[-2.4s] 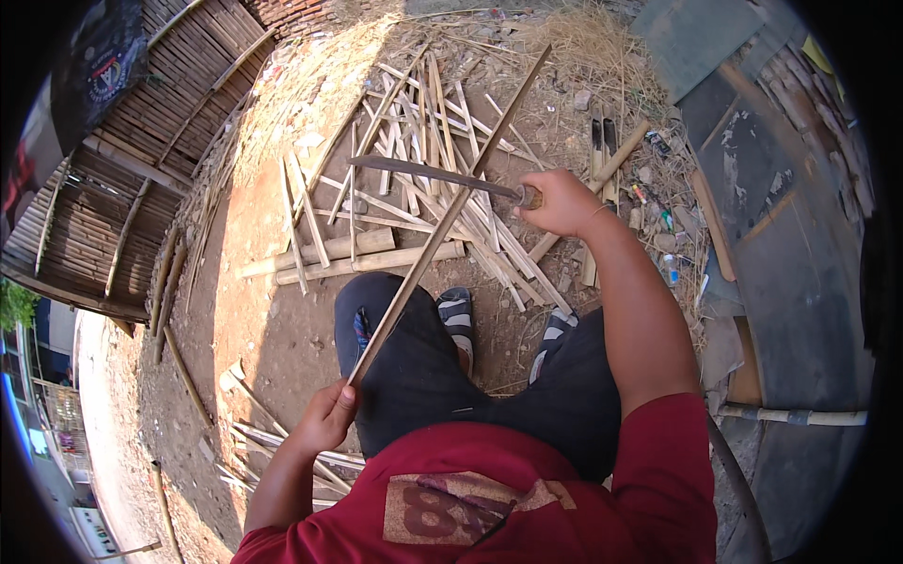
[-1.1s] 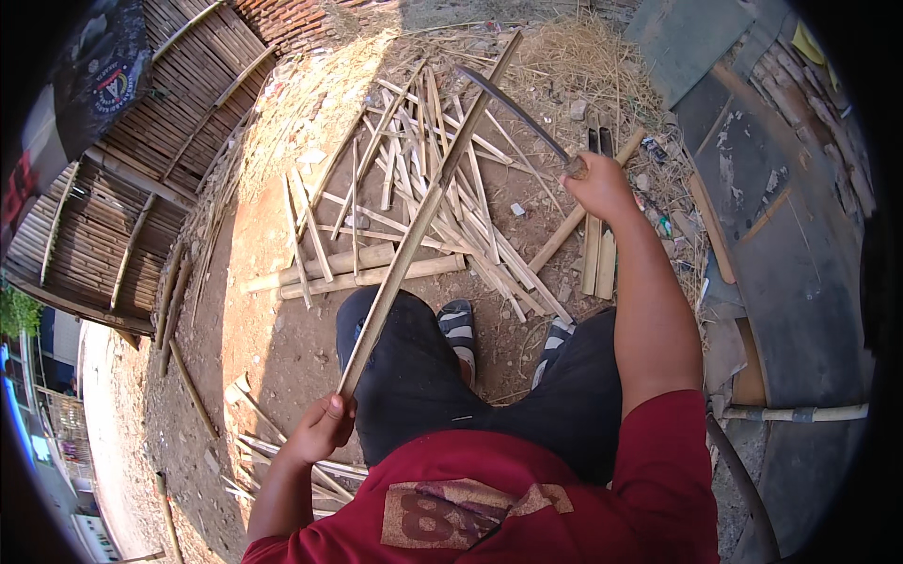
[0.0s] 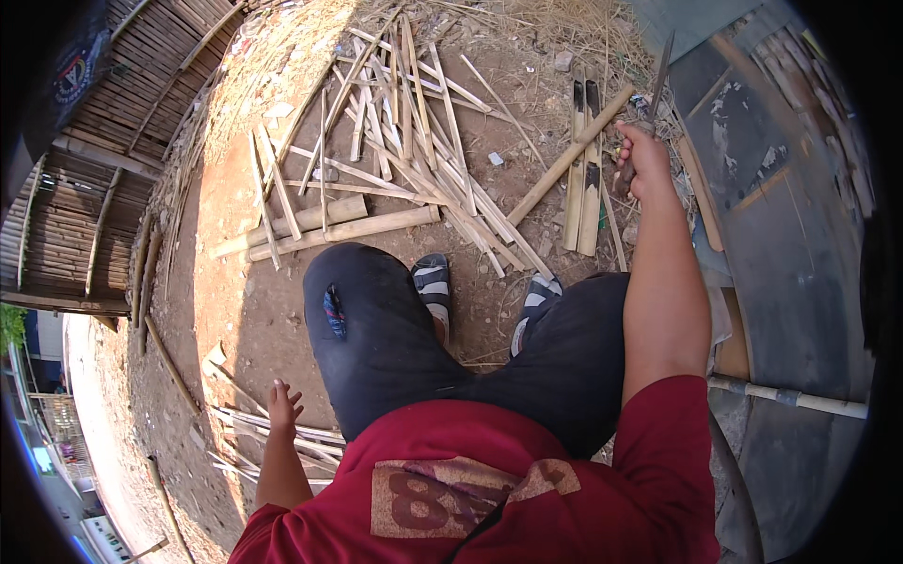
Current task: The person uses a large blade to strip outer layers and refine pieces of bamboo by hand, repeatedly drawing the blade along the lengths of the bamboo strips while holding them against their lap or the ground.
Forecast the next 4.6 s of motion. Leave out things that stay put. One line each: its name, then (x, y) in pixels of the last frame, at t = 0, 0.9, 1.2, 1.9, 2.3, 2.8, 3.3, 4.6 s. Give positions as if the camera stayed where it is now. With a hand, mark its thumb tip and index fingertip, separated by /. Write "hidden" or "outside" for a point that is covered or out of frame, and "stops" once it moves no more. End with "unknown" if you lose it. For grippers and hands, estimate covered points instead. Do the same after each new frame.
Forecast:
machete with wooden handle: (655, 106) (523, 248) (521, 231) (630, 96) (766, 127) (570, 91) (495, 56) (432, 144)
thin pale bamboo strip: (490, 209) (490, 209) (493, 202) (525, 120) (585, 109) (398, 68) (352, 119) (433, 204)
left hand: (275, 381)/(280, 385) (246, 289)/(255, 287) (252, 292)/(262, 290) (380, 190)/(390, 183) (454, 203)/(460, 198) (485, 136)/(487, 122) (307, 326)/(319, 345) (330, 399)/(325, 411)
right hand: (620, 124)/(625, 131) (544, 283)/(549, 269) (537, 276)/(543, 265) (614, 160)/(620, 155) (722, 231)/(732, 217) (489, 195)/(504, 190) (510, 153)/(533, 127) (504, 209)/(504, 180)

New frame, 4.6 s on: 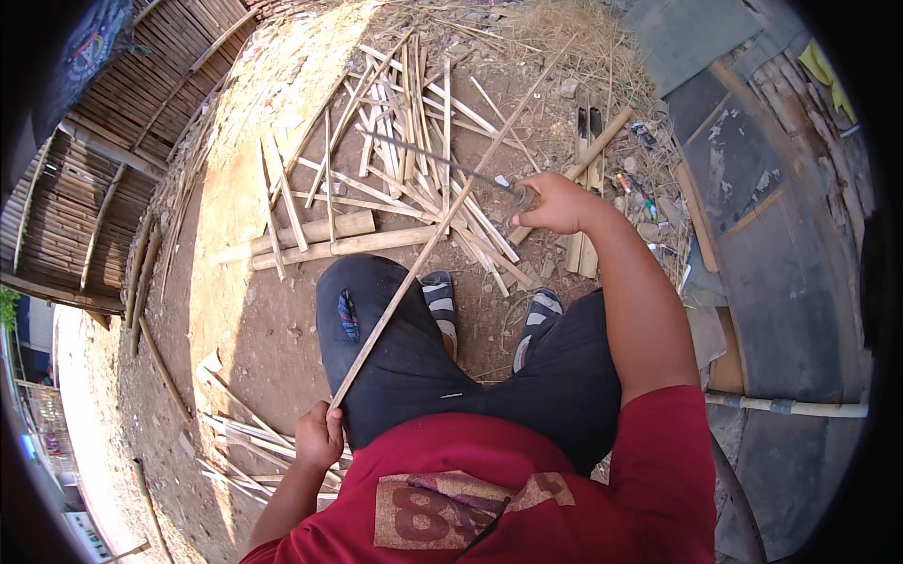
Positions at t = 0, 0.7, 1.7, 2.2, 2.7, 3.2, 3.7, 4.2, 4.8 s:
machete with wooden handle: (449, 164) (434, 203) (409, 257) (479, 134) (517, 109) (417, 244) (411, 242) (427, 220) (511, 117)
thin pale bamboo strip: (446, 221) (450, 216) (452, 197) (443, 195) (448, 193) (427, 194) (469, 211) (444, 199) (437, 196)
left hand: (337, 410)/(329, 422) (322, 407)/(324, 428) (320, 400)/(324, 426) (323, 394)/(328, 419) (317, 389)/(320, 419) (345, 411)/(329, 415) stops
right hand: (515, 228)/(514, 202) (510, 239)/(507, 207) (499, 253)/(495, 218) (525, 203)/(533, 174) (539, 183)/(554, 159) (502, 243)/(499, 206) (518, 241)/(510, 208) (512, 249)/(503, 223) (533, 182)/(538, 162)

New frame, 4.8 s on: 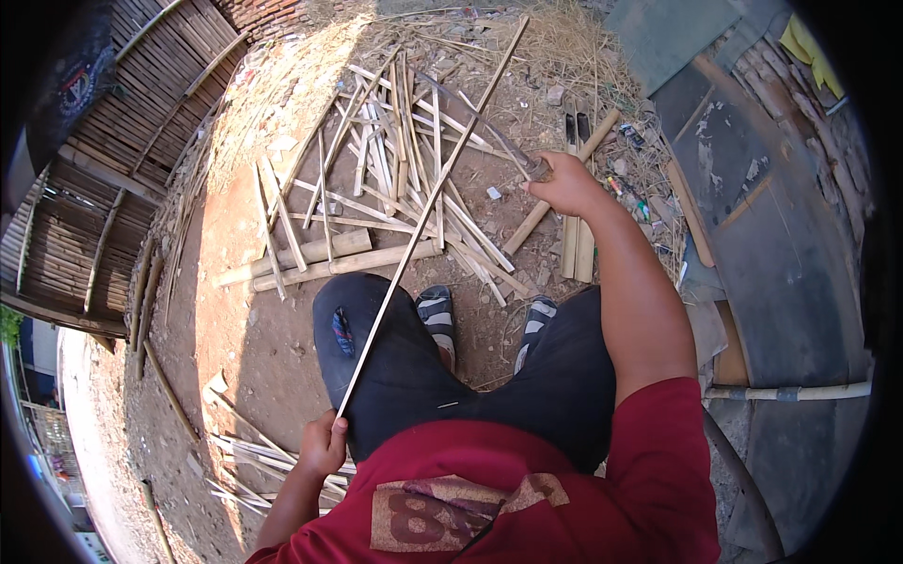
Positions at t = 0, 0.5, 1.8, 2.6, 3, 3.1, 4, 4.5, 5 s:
machete with wooden handle: (491, 130) (470, 145) (448, 184) (420, 221) (433, 191) (421, 238) (414, 279) (453, 125) (466, 120)
thin pale bamboo strip: (426, 211) (437, 221) (439, 225) (443, 234) (447, 237) (449, 239) (441, 228) (449, 144) (445, 149)
left hand: (345, 418)/(340, 432) (352, 420)/(338, 433) (340, 441)/(329, 450) (339, 442)/(328, 449) (339, 441)/(326, 447) (337, 441)/(324, 447) (337, 437)/(325, 447) (370, 352)/(349, 367) (374, 353)/(349, 368)
right hand: (516, 191)/(521, 171) (512, 209)/(513, 184) (519, 216)/(517, 189) (508, 232)/(509, 194) (512, 221)/(513, 188) (508, 227)/(510, 195) (503, 252)/(494, 234) (514, 201)/(515, 173) (509, 197)/(511, 175)

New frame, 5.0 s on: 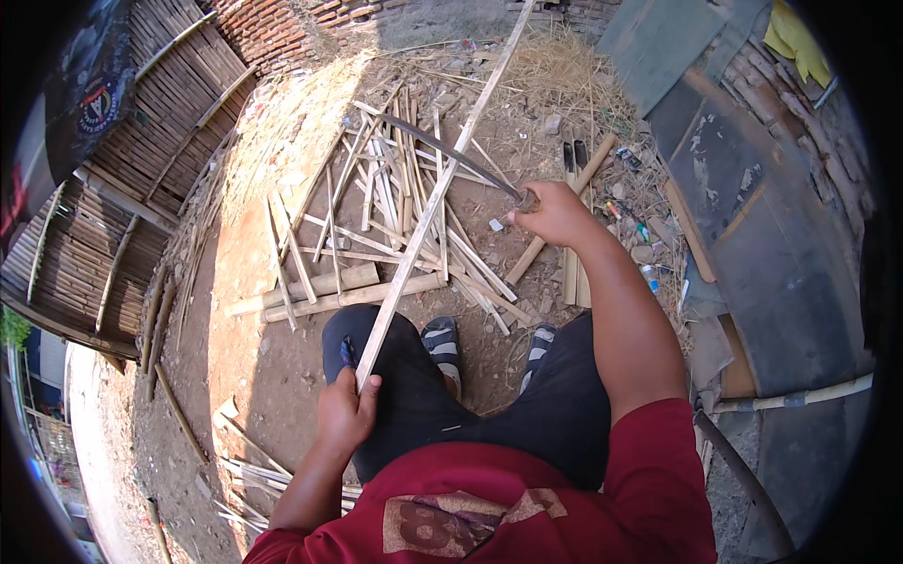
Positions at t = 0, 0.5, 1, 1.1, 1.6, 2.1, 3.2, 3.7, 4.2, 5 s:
machete with wooden handle: (460, 158) (437, 197) (380, 284) (383, 292) (416, 228) (415, 244) (505, 140) (466, 188) (488, 179) (454, 197)
thin pale bamboo strip: (442, 186) (465, 213) (409, 200) (422, 204) (436, 229) (435, 257) (438, 262) (459, 279) (453, 273) (440, 264)
left hand: (378, 379)/(355, 393) (384, 382)/(359, 392) (374, 378)/(353, 392) (374, 380)/(353, 395) (367, 414)/(348, 425) (359, 427)/(345, 439) (329, 463)/(324, 469) (319, 459)/(310, 462) stops
right hand: (503, 230)/(505, 208) (497, 250)/(494, 228) (469, 290)/(458, 266) (473, 273)/(463, 250) (483, 269)/(486, 248) (485, 281)/(477, 260) (527, 220)/(533, 201) (525, 244)/(533, 218) (546, 224)/(552, 211) (530, 218)/(536, 199)

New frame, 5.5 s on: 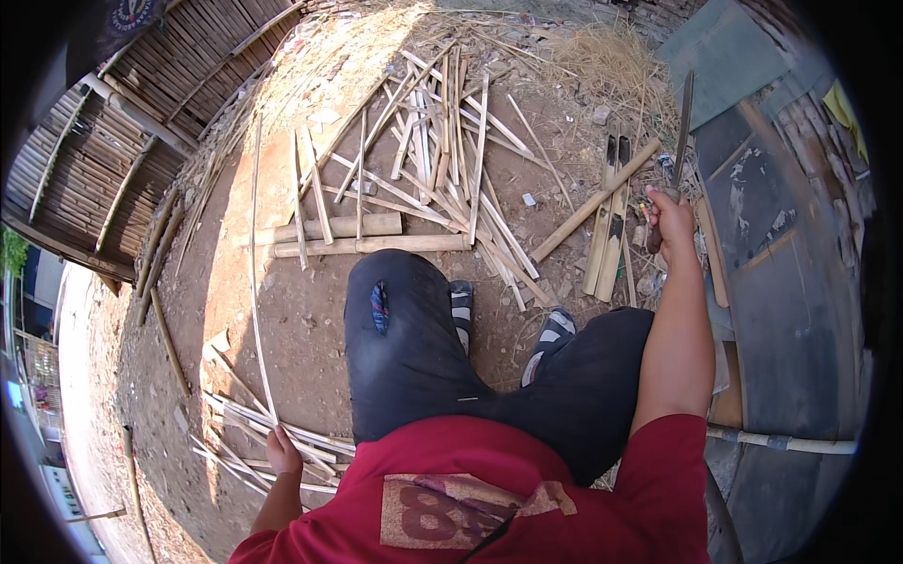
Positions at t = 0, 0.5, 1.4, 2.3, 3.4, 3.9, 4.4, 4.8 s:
machete with wooden handle: (676, 164) (664, 169) (686, 214) (699, 205) (691, 188) (695, 176) (689, 167) (733, 114)
wide half-split bamboo piece: (595, 200) (595, 200) (595, 200) (605, 193) (598, 111) (540, 155) (556, 174) (570, 156)
left hand: (279, 426)/(286, 438) (298, 454)/(285, 467) (401, 258)/(393, 254) (548, 280)/(538, 242) (554, 51)/(556, 70) (610, 25)/(568, 21) (616, 116)/(596, 92) (593, 117)/(588, 108)
right hand: (648, 186)/(655, 196) (639, 189)/(645, 199) (674, 198)/(676, 206) (686, 199)/(685, 209) (668, 198)/(670, 206) (669, 197)/(672, 206) (664, 203)/(670, 208) (714, 191)/(719, 187)

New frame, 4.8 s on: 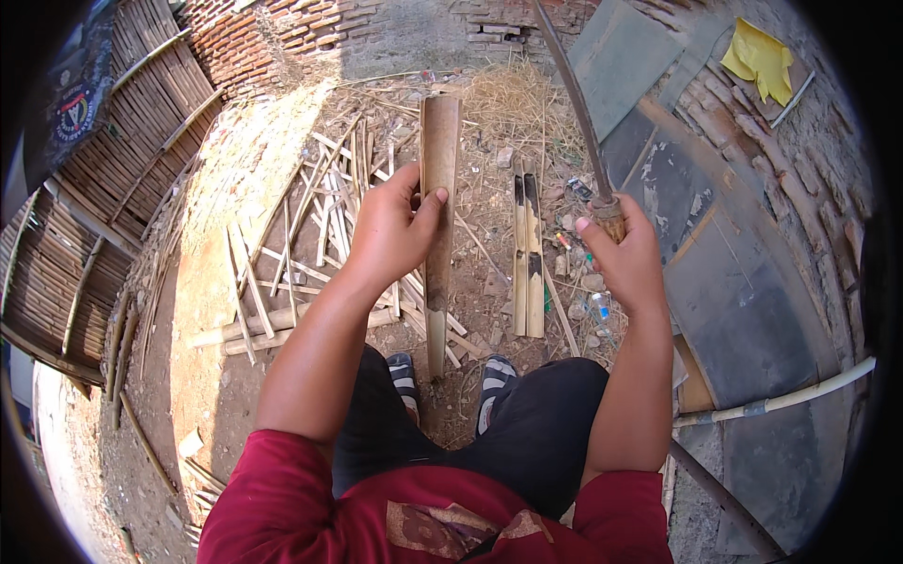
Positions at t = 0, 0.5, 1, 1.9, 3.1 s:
machete with wooden handle: (587, 134) (536, 86) (518, 135) (502, 140) (396, 129)
wide half-split bamboo piece: (439, 228) (466, 172) (465, 193) (455, 194) (410, 224)
left hand: (441, 192)/(439, 183) (468, 134)/(463, 125) (473, 159)/(468, 154) (464, 155)/(459, 151) (365, 223)/(334, 193)
right hand: (578, 220)/(589, 211) (529, 159)/(539, 166) (515, 192)/(525, 201) (490, 194)/(503, 205) (461, 166)/(490, 127)

